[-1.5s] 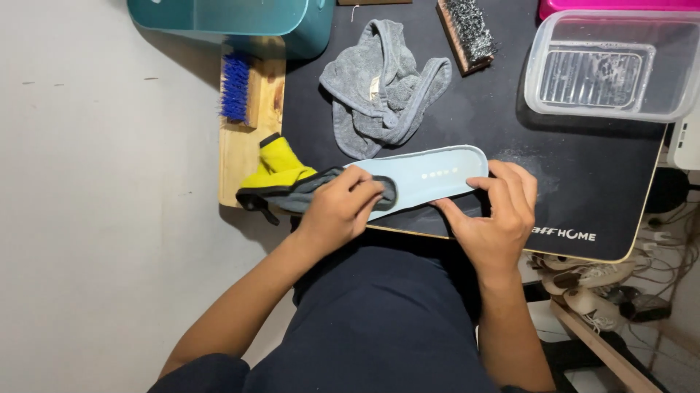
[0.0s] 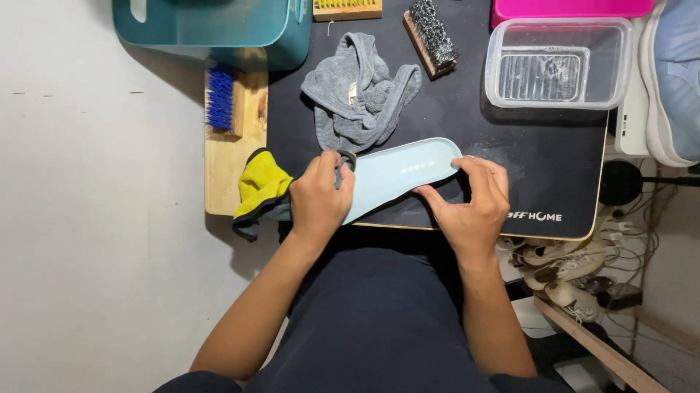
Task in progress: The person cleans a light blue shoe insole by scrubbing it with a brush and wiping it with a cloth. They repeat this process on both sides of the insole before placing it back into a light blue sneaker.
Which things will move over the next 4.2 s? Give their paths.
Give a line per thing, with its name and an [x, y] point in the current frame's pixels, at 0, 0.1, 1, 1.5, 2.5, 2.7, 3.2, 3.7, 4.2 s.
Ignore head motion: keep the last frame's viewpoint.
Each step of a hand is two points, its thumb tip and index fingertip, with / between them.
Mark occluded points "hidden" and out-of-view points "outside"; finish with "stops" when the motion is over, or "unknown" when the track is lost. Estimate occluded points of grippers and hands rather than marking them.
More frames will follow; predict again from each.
light blue insole: [385, 178] [381, 182] [370, 179] [373, 170] [652, 176] outside outside outside outside
yellow and grey cloth: [273, 191] [247, 196] [258, 183] [266, 175] [339, 162] [424, 178] stops
left hand: [342, 167]/[337, 165] [311, 172]/[307, 173] unknown
right hand: [415, 181]/[458, 162] [415, 182]/[457, 162] [412, 179]/[450, 162] [379, 201]/[410, 154] [623, 235]/outside [665, 239]/outside outside outside outside

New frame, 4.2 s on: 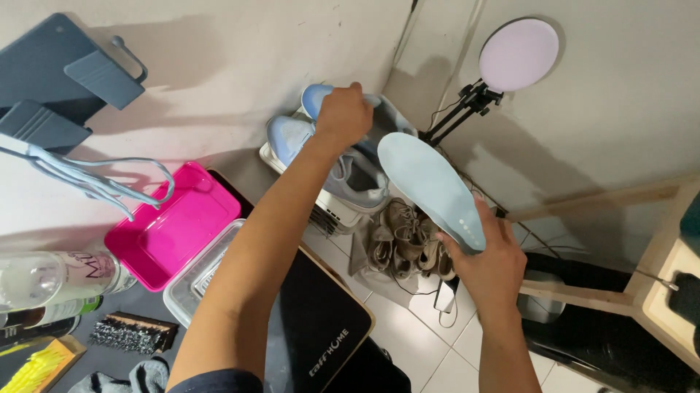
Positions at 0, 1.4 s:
light blue insole: [433, 188] [386, 164]
light blue sneaker: [359, 118] [347, 140]
left hand: [362, 104]/[357, 104] [369, 154]/[368, 137]
right hand: [436, 235]/[480, 199] [389, 191]/[405, 136]

